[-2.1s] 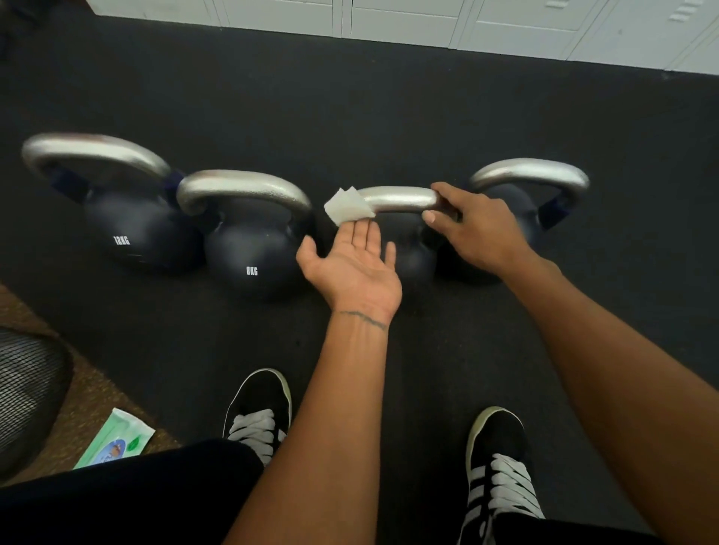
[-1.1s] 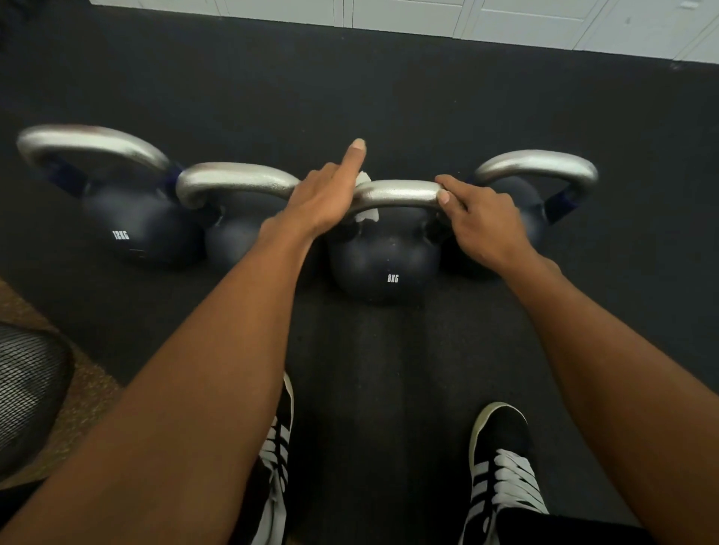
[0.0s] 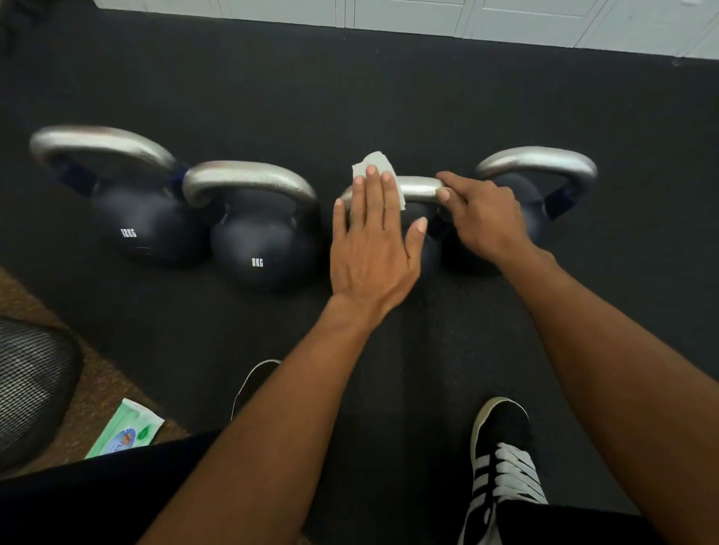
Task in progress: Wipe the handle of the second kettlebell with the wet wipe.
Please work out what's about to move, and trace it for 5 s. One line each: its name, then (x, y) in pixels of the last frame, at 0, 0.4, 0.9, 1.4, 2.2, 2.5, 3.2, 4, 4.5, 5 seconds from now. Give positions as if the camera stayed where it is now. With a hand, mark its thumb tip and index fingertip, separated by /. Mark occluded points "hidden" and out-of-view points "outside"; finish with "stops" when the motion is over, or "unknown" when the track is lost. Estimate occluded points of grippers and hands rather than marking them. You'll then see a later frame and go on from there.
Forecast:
white wet wipe: (377, 175) (373, 173) (377, 198) (381, 199) (349, 208) (353, 215) (349, 191) (349, 183) (369, 200) hidden
left hand: (414, 225)/(378, 183) (414, 222)/(374, 179) (369, 191)/(392, 173) (335, 234)/(381, 194) (301, 205)/(341, 210) (314, 202)/(371, 221) (337, 188)/(349, 174) (384, 227)/(349, 190) (376, 122)/(378, 200) (441, 175)/(441, 163)
right hand: (444, 186)/(435, 176) (445, 184)/(437, 178) (444, 185)/(437, 172) (444, 187)/(438, 173) (444, 185)/(437, 173) (444, 185)/(437, 175) (444, 185)/(437, 174) (445, 186)/(437, 172) (469, 179)/(454, 179) (456, 140)/(437, 149)

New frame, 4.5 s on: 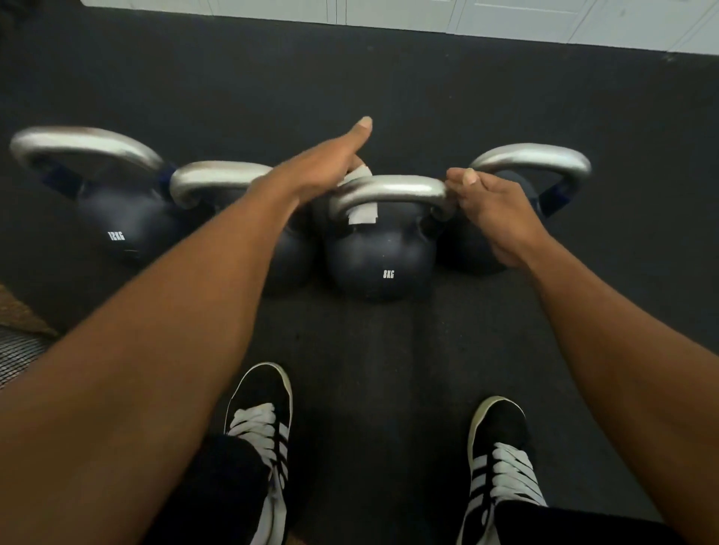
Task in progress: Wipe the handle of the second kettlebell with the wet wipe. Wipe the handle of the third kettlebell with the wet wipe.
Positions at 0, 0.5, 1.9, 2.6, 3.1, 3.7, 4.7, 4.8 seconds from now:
white wet wipe: (361, 200) hidden (445, 207) (410, 182) (345, 187) (343, 234) (282, 205) (282, 190)
left hand: (367, 120)/(370, 200) (433, 174)/(433, 162) (371, 200)/(383, 177) (293, 164)/(317, 156) (247, 184)/(270, 163) (246, 203)/(267, 165) (234, 222)/(237, 164) (230, 223)/(237, 165)
right hand: (462, 177)/(448, 177) (449, 138)/(430, 147) (433, 219)/(445, 194) (415, 193)/(414, 166) (377, 198)/(347, 177) (353, 224)/(341, 214) (258, 223)/(299, 189) (277, 193)/(284, 176)

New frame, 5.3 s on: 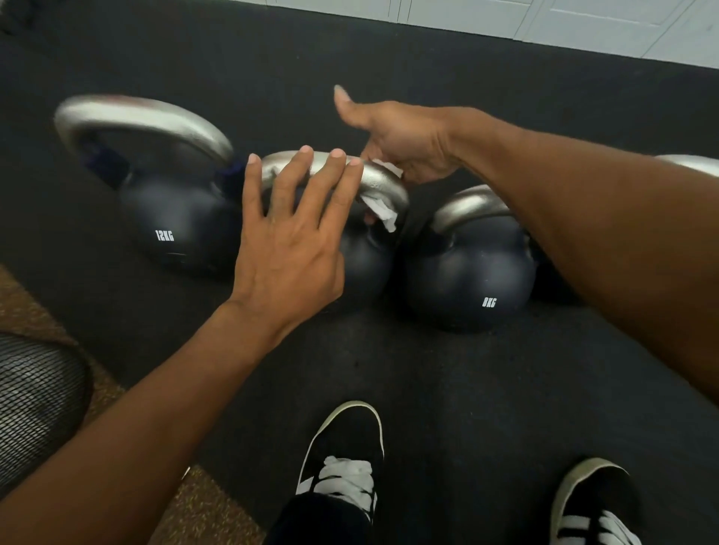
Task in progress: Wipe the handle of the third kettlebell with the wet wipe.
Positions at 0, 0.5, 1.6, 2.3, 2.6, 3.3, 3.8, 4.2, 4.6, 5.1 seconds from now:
white wet wipe: (382, 200) (374, 197) (387, 183) (394, 180) (396, 179) (374, 204) (390, 174) (372, 173) (364, 189) (383, 164)
left hand: (321, 237)/(345, 156) (332, 233)/(341, 157) (341, 216)/(336, 154) (338, 224)/(335, 153) (325, 227)/(338, 152) (318, 226)/(340, 153) (336, 211)/(334, 155) (323, 223)/(337, 153) (321, 223)/(338, 155) (346, 213)/(334, 157)
right hand: (333, 101)/(361, 225) (397, 157)/(377, 170) (458, 192)/(357, 195) unknown

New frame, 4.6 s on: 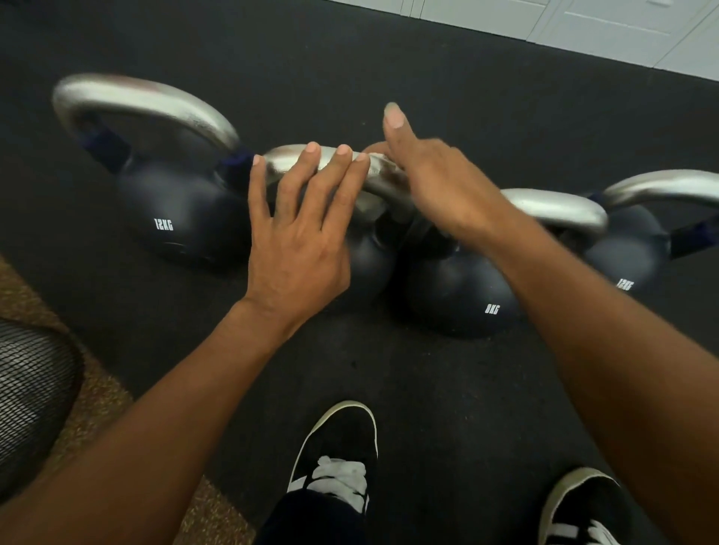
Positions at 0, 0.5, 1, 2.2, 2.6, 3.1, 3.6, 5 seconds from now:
white wet wipe: (374, 189) (395, 164) (384, 162) (379, 165) (389, 169) (362, 161) (365, 167) (372, 162)
left hand: (327, 221)/(349, 151) (354, 212)/(344, 153) (324, 220)/(348, 152) (321, 219)/(348, 152) (331, 211)/(342, 156) (322, 210)/(336, 155) (318, 211)/(339, 154) (317, 231)/(339, 190)
right hand: (392, 105)/(355, 160) (355, 239)/(380, 181) (380, 71)/(359, 175) (384, 84)/(354, 162) (362, 241)/(384, 181) (365, 176)/(365, 137) (380, 142)/(361, 155) (358, 242)/(359, 183)

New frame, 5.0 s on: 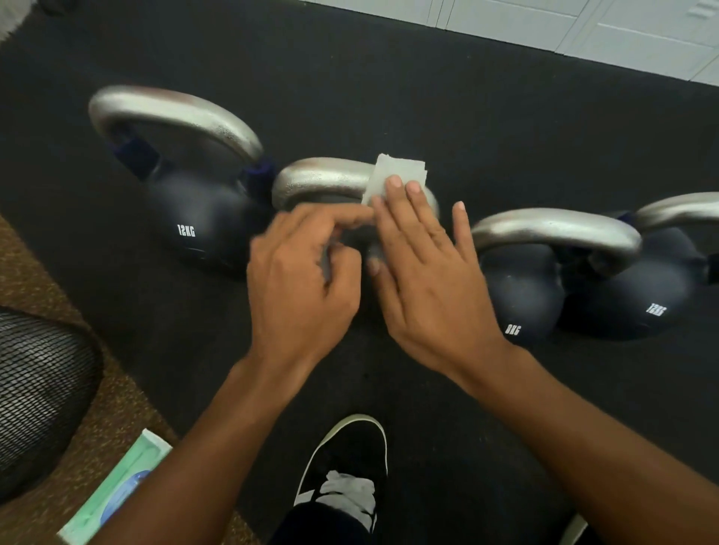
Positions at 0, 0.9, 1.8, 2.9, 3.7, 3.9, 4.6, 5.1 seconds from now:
white wet wipe: (395, 178) (381, 194) (370, 192) (368, 187) (371, 185) (372, 179) (329, 176) (354, 177)
left hand: (338, 246)/(361, 206) (345, 225)/(382, 195) (313, 223)/(365, 180) (298, 227)/(360, 192) (337, 252)/(322, 164) (323, 252)/(318, 166) (319, 251)/(312, 171) (307, 239)/(311, 167)
right hand: (378, 258)/(381, 198) (457, 255)/(455, 188) (452, 249)/(447, 191) (392, 192)/(352, 160) (357, 125)/(356, 204) (370, 119)/(358, 182) (297, 182)/(330, 175) (321, 64)/(339, 198)

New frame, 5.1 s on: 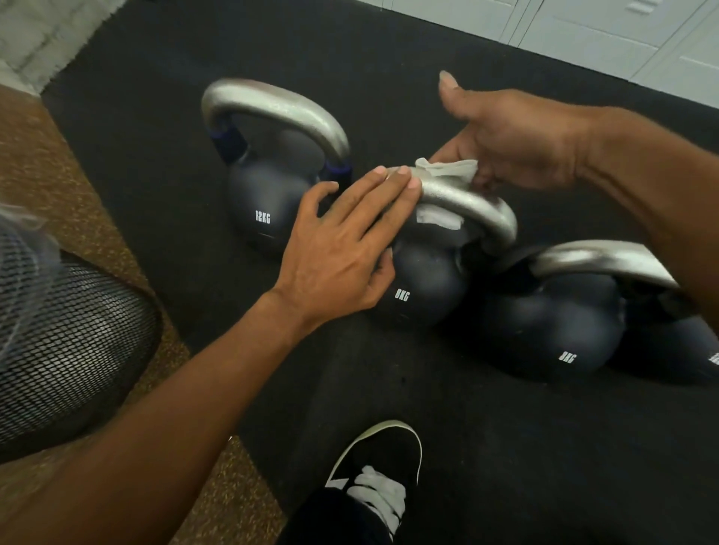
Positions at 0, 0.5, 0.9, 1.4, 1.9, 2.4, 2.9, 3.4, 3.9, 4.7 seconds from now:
white wet wipe: (444, 189) (421, 184) (424, 182) (424, 181) (417, 182) (422, 198) (432, 201) (407, 177) (388, 192) (415, 202)
left hand: (387, 241)/(405, 174) (390, 236)/(397, 174) (390, 235)/(392, 176) (393, 241)/(391, 176) (400, 252)/(388, 179) (402, 254)/(389, 179) (400, 254)/(387, 179) (385, 227)/(389, 175) (377, 238)/(371, 184) (391, 260)/(370, 184)
right hand: (437, 81)/(421, 206) (431, 229)/(431, 171) (423, 204)/(424, 165) (434, 177)/(417, 186) (433, 208)/(419, 160) (415, 136)/(416, 198) (428, 128)/(406, 210) (416, 162)/(392, 167) (407, 215)/(397, 170) (391, 137)/(388, 195)

